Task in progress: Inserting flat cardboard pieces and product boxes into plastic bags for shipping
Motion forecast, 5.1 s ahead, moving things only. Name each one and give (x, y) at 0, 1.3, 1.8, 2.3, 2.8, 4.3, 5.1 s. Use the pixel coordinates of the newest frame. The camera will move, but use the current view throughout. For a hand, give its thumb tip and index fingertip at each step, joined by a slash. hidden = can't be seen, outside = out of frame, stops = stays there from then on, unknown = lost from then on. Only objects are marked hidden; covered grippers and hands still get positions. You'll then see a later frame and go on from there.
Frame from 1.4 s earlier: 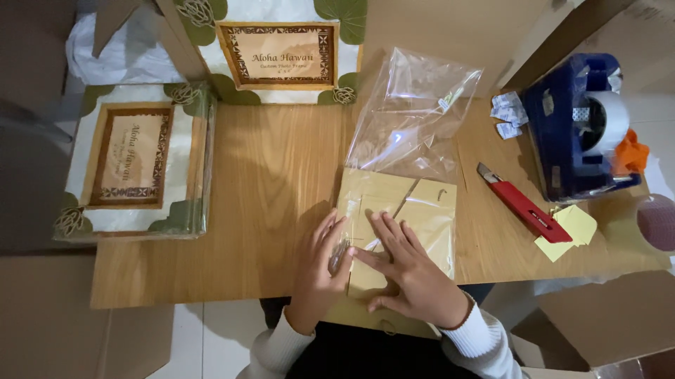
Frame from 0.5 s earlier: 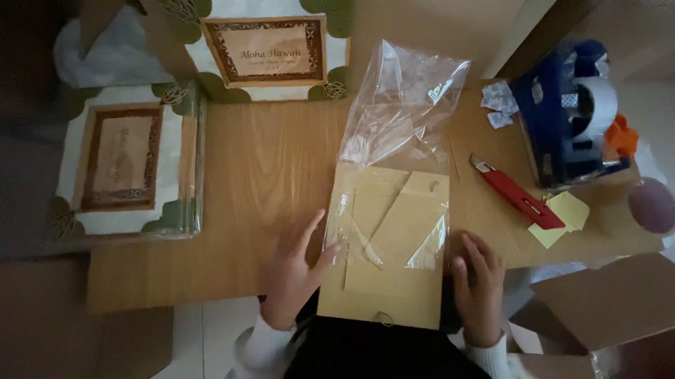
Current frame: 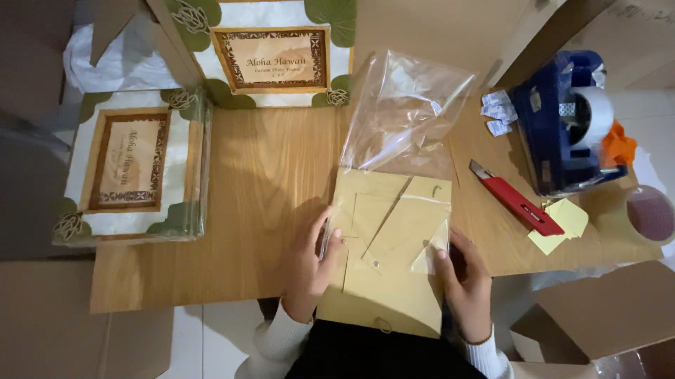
photo frame with tan cardboard back: (387, 251) (397, 263) (395, 254) (386, 270) (389, 272) (382, 233) (379, 239)
clear plastic bag: (399, 163) (392, 147) (390, 155) (383, 178) (387, 197) (385, 174) (385, 175)
left hand: (335, 233)/(329, 209) (332, 182)/(335, 161) (345, 197)/(329, 183) (337, 211)/(343, 201) (344, 236)/(344, 221) (345, 254)/(338, 225) (346, 257)/(340, 229)
right hand: (442, 253)/(444, 231) (445, 292)/(465, 239) (446, 273)/(454, 233) (438, 290)/(455, 252) (449, 308)/(457, 279) (438, 288)/(447, 249) (359, 57)/(365, 62)

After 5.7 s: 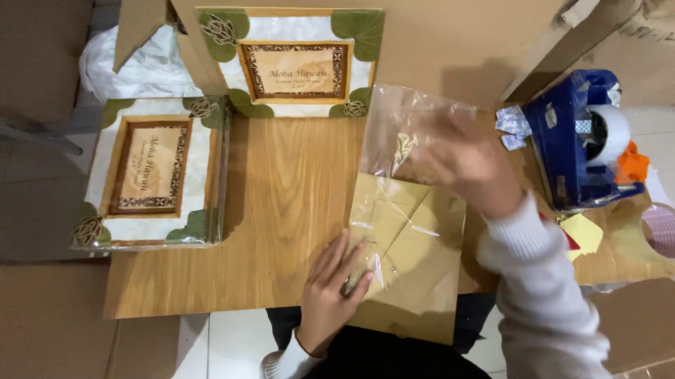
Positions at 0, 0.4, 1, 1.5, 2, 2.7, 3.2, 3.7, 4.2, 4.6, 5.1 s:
photo frame with tan cardboard back: (404, 258) (406, 253) (414, 263) (419, 259) (417, 247) (416, 231) (417, 234) (421, 237) (419, 239) (416, 234) (418, 224)
clear plastic bag: (411, 195) (415, 194) (418, 205) (420, 216) (418, 215) (417, 214) (418, 217) (422, 221) (417, 221) (416, 216) (418, 212)
left hand: (370, 273)/(359, 243) (358, 350)/(343, 249) (379, 345)/(359, 256) (385, 340)/(359, 267) (382, 324)/(360, 272) (383, 316)/(366, 268) (387, 305)/(381, 287) (382, 307)/(374, 271) (382, 308)/(370, 271) (374, 300)/(365, 271) (356, 244)/(349, 214)
right hand: (416, 152)/(423, 130) (445, 359)/(458, 272) (440, 350)/(475, 278) (454, 346)/(487, 287) (450, 327)/(481, 292) (449, 315)/(465, 290) (437, 342)/(437, 301) (408, 131)/(405, 112) (372, 107)/(377, 111) (378, 102)/(382, 109) (397, 83)/(401, 84)

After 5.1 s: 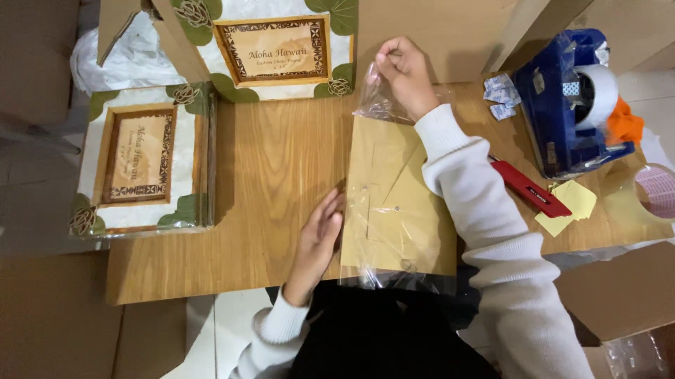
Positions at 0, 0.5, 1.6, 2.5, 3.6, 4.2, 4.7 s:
left hand: (338, 217)/(333, 190) (360, 207)/(353, 183) (350, 224)/(349, 196) (353, 230)/(340, 204) (369, 307)/(343, 217) (372, 274)/(344, 223) (371, 266)/(346, 232)
right hand: (376, 56)/(380, 56) (373, 57)/(376, 57) (359, 69)/(360, 68) (353, 75)/(356, 77) (421, 303)/(454, 251) (418, 278)/(455, 232) (427, 267)/(455, 243)

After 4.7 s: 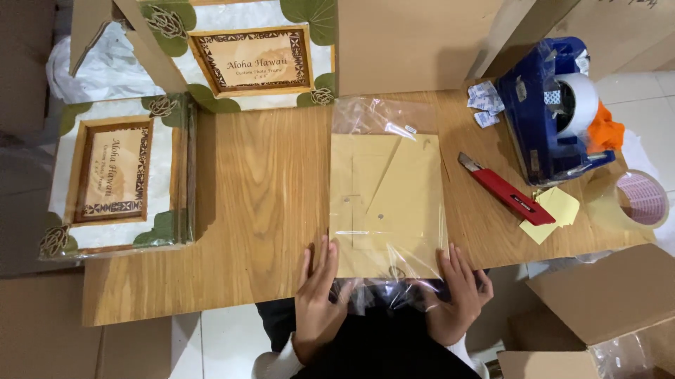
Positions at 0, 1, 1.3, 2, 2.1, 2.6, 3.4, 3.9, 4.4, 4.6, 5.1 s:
clear plastic bag: (387, 202) (384, 198) (384, 198) (388, 209) (388, 209) (384, 213) (388, 217) (386, 217) stops
left hand: (357, 278)/(331, 245) (366, 272)/(354, 230) (362, 270)/(355, 230) (349, 311)/(355, 245) (362, 343)/(349, 247) (369, 233)/(382, 204) (438, 199)/(446, 165) (360, 274)/(338, 278) (327, 296)/(334, 315) (339, 297)/(336, 326) (330, 298)/(313, 319)
right hand: (414, 276)/(442, 251) (417, 275)/(425, 236) (428, 270)/(424, 239) (432, 277)/(439, 251) (437, 278)/(444, 250) (424, 299)/(441, 270) (442, 304)/(446, 287) (484, 240)/(478, 231) (334, 96)/(338, 111) (329, 115)/(333, 113) (340, 94)/(338, 97)

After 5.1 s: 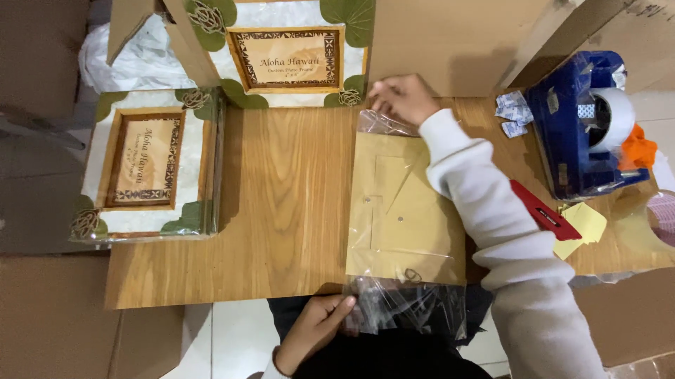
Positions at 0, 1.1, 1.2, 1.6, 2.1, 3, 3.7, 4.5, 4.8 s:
photo frame with tan cardboard back: (407, 206) (407, 206) (407, 206) (408, 203) (410, 202) (410, 193) (407, 189) stops
clear plastic bag: (407, 222) (410, 223) (408, 222) (408, 217) (411, 216) (411, 208) (409, 206) (410, 208) (408, 214)
left hand: (351, 298)/(333, 318) (355, 307)/(350, 328) (344, 309)/(334, 325) (388, 321)/(392, 276) (408, 316)/(406, 279) (402, 312)/(407, 289) (408, 309)/(413, 287) (419, 321)/(417, 285) (432, 368)/(440, 351)
right hand: (372, 96)/(369, 99) (445, 119)/(444, 107) (460, 163)/(447, 144) (424, 319)/(416, 280) (424, 278)/(419, 256) (418, 270)/(410, 252) (406, 261)/(397, 243) (454, 282)/(460, 258) (458, 277)/(464, 274)

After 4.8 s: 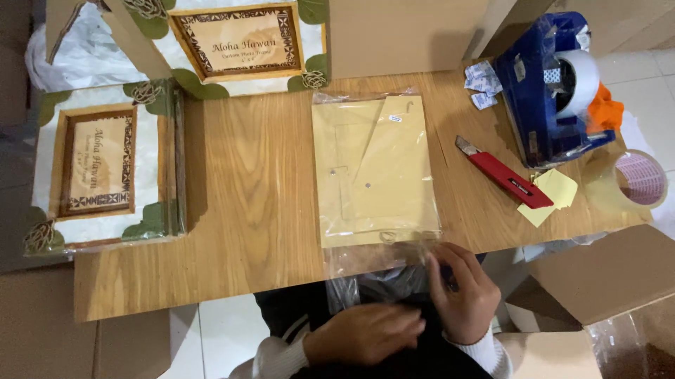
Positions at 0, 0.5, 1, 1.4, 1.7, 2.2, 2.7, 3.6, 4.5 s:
photo frame with tan cardboard back: (374, 169) (369, 173) (370, 171) (373, 171) (372, 171) (365, 176) (371, 181) (392, 152) (379, 169)
clear plastic bag: (378, 197) (369, 199) (368, 197) (370, 197) (369, 199) (361, 205) (368, 206) (384, 175) (371, 194)
left hand: (411, 348)/(418, 330) (399, 249)/(407, 236) (403, 263)/(405, 235) (403, 262)/(406, 242) (388, 275)/(407, 258) (303, 152)/(318, 142) (334, 74)/(344, 90) (336, 84)/(343, 77) (328, 225)/(324, 178)
right hand: (431, 256)/(436, 253) (415, 282)/(428, 279) (414, 286)/(422, 294) (410, 290)/(421, 300) (414, 325)/(417, 289) (434, 105)/(438, 117) (446, 92)/(439, 99) (498, 74)/(477, 86) (440, 105)/(447, 108)

